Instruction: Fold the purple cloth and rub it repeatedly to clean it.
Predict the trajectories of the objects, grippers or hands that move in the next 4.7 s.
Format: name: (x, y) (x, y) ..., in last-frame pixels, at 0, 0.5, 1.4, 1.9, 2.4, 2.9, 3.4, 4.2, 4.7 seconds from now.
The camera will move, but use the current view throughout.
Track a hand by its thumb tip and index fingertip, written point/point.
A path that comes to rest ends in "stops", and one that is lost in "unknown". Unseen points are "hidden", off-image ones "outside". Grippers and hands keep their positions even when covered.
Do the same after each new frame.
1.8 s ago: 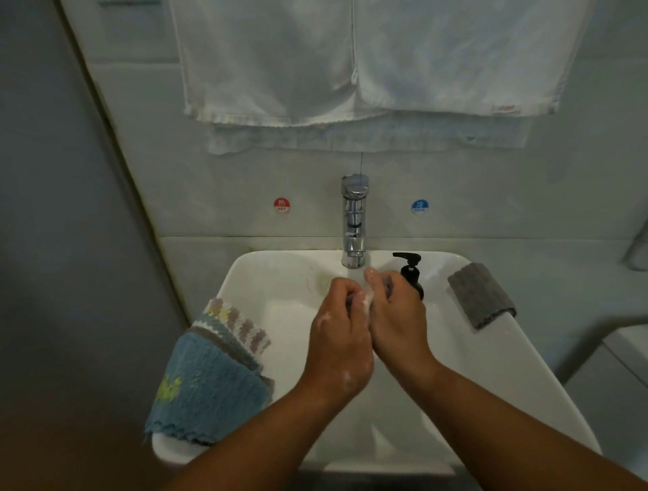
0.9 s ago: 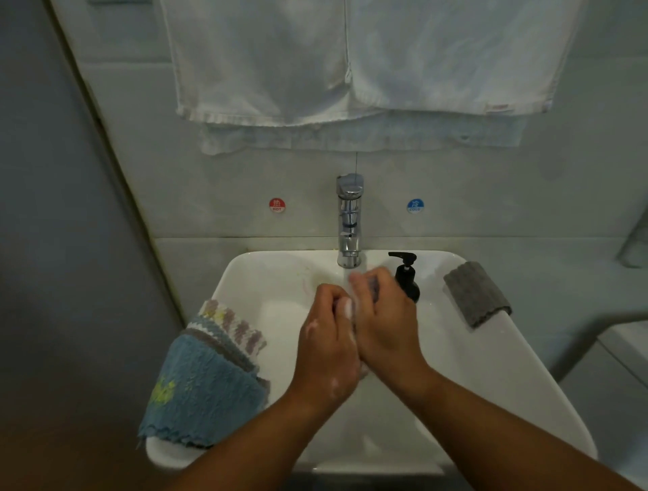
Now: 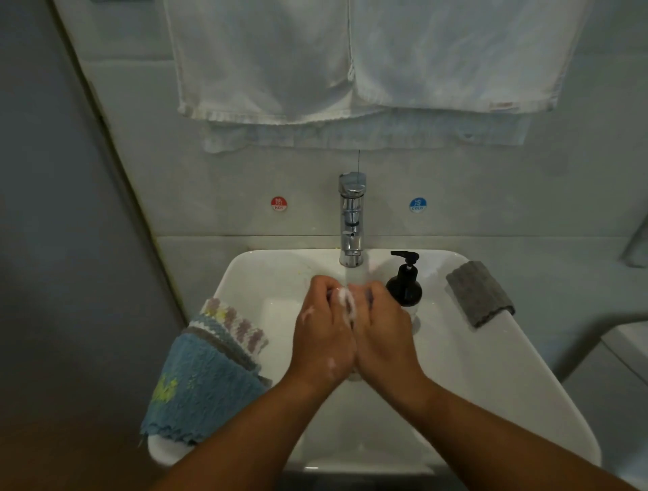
purple cloth: (350, 309) (359, 304) (360, 307) (356, 306) (374, 314) (353, 311) (349, 313) (349, 337) (353, 317)
left hand: (339, 284)/(345, 294) (346, 289)/(354, 302) (346, 288)/(355, 301) (341, 286)/(350, 301) (359, 301)/(369, 317) (343, 290)/(348, 304) (310, 310)/(314, 305) (335, 312)/(335, 295) (327, 299)/(326, 277)
right hand: (351, 284)/(348, 300) (354, 278)/(352, 292) (359, 280)/(356, 295) (349, 285)/(348, 298) (370, 271)/(367, 284) (345, 291)/(344, 302) (382, 289)/(383, 286) (348, 303)/(359, 300) (364, 289)/(357, 269)

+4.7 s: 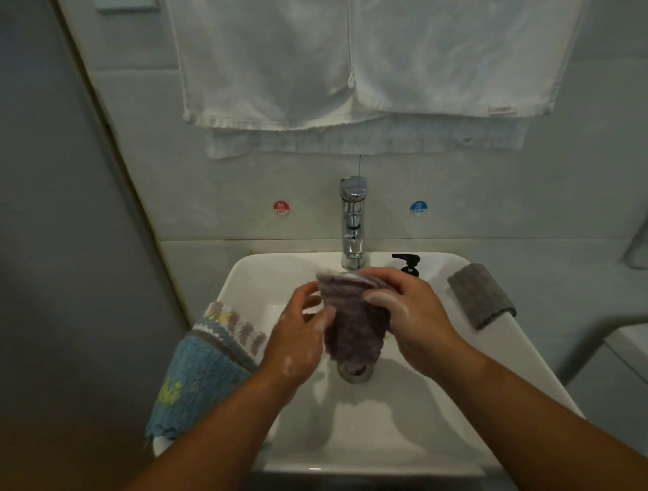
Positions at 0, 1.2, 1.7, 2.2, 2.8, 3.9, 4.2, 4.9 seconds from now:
purple cloth: (354, 319) (357, 320) (346, 315) (366, 315) (346, 318) (355, 307) (362, 301) (350, 320)
left hand: (329, 302)/(328, 280) (339, 282)/(345, 287) (330, 282)/(340, 291) (353, 293)/(361, 306) (326, 281)/(335, 295) (340, 283)/(350, 293) (353, 287)/(360, 295) (341, 298)/(346, 311)
right hand: (366, 292)/(358, 272) (364, 284)/(359, 293) (345, 289)/(341, 304) (367, 274)/(362, 286) (349, 300)/(344, 314) (350, 306)/(347, 327) (372, 278)/(364, 290) (348, 295)/(351, 307)

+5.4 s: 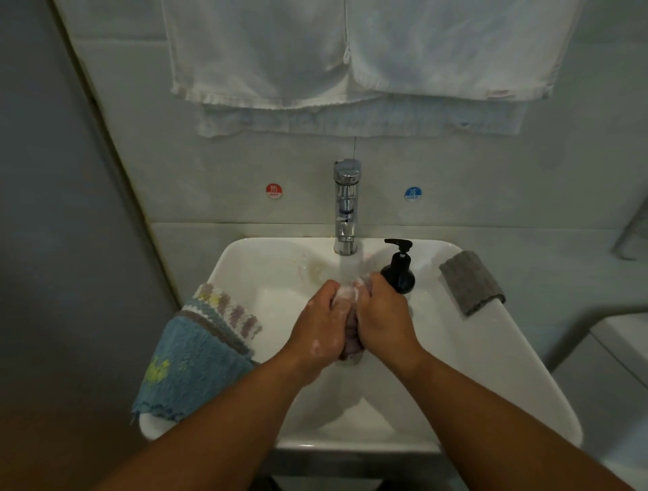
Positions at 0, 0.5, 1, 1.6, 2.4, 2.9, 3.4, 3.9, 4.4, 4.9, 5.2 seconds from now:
purple cloth: (351, 324) (344, 326) (336, 314) (352, 315) (348, 287) (360, 288) (352, 296) (338, 297) (353, 295) (359, 306) (350, 303)
left hand: (347, 288)/(351, 305) (338, 288)/(344, 299) (324, 277)/(331, 284) (340, 282)/(349, 300) (334, 268)/(343, 272) (349, 272)/(354, 279) (343, 279)/(346, 282) (342, 293)/(338, 292) (356, 289)/(355, 296) (349, 283)/(355, 293) (348, 290)/(353, 300)
right hand: (357, 282)/(355, 294) (349, 304)/(351, 307) (338, 294)/(338, 311) (355, 270)/(352, 285) (354, 258)/(347, 262) (367, 255)/(360, 255) (355, 283)/(353, 291) (338, 286)/(335, 293) (359, 271)/(355, 276) (352, 290)/(357, 291) (355, 277)/(354, 283)

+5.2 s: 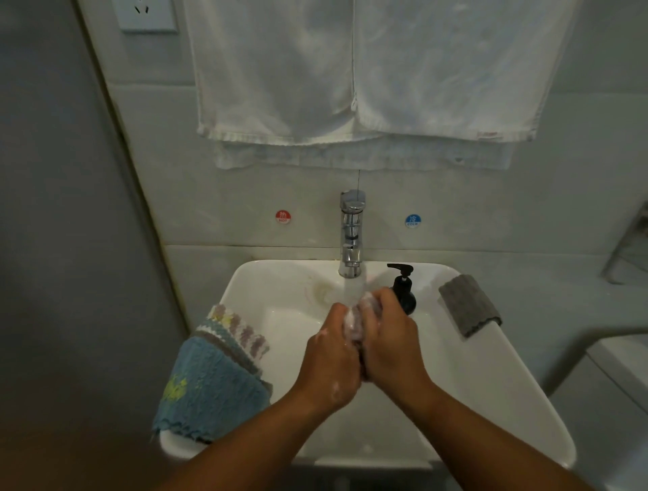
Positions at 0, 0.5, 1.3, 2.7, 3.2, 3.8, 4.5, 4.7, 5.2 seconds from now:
purple cloth: (357, 326) (370, 338) (355, 328) (359, 310) (348, 316) (363, 318) (350, 334) (365, 328) (352, 320)
left hand: (355, 313)/(360, 322) (363, 316)/(366, 325) (331, 294)/(335, 304) (347, 292)/(356, 293) (342, 292)/(348, 296) (362, 311)/(364, 313) (342, 302)/(346, 311) (357, 314)/(364, 323) (357, 310)/(345, 303)
right hand: (362, 301)/(361, 307) (356, 320)/(364, 316) (353, 296)/(352, 283) (362, 297)/(358, 307) (347, 313)/(347, 323) (365, 291)/(360, 300) (356, 306)/(352, 320) (367, 308)/(360, 319) (372, 305)/(366, 307)

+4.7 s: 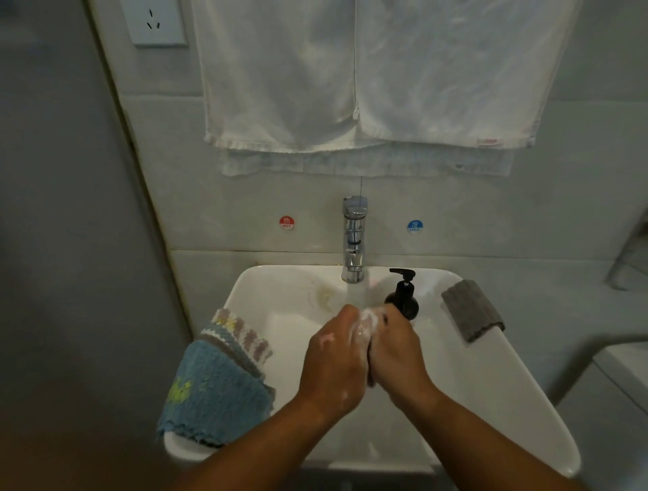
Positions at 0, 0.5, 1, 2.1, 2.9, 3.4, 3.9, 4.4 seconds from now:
purple cloth: (368, 332) (354, 324) (356, 323) (343, 321) (348, 317) (345, 322) (357, 321) (371, 323)
left hand: (359, 318)/(367, 326) (359, 313)/(347, 306) (361, 314)/(353, 297) (330, 298)/(333, 301) (333, 292)/(343, 300) (340, 306)/(337, 304) (355, 313)/(355, 315) (366, 316)/(368, 317)
right hand: (370, 312)/(363, 323) (374, 309)/(368, 311) (376, 285)/(370, 283) (341, 309)/(342, 319) (350, 311)/(346, 325) (348, 305)/(345, 318) (364, 292)/(358, 303) (383, 295)/(374, 304)

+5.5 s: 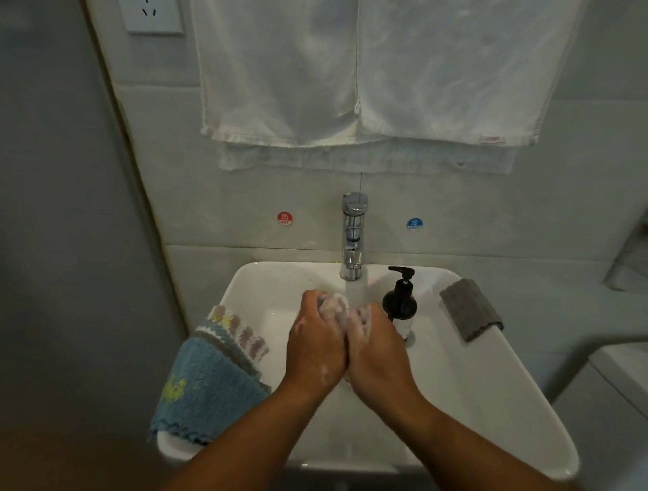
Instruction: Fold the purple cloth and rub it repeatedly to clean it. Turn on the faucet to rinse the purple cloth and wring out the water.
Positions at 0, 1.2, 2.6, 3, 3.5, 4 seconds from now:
purple cloth: (342, 316) (345, 313) (352, 320) (354, 325) (345, 326) (335, 319)
left hand: (333, 296)/(334, 297) (339, 311)/(336, 294) (348, 310)/(348, 299) (349, 313)/(350, 300) (336, 301)/(340, 291) (328, 296)/(334, 294)
right hand: (347, 308)/(341, 320) (352, 212)/(356, 199) (358, 196)/(355, 187) (358, 203)/(366, 184) (345, 296)/(344, 297) (334, 282)/(328, 287)

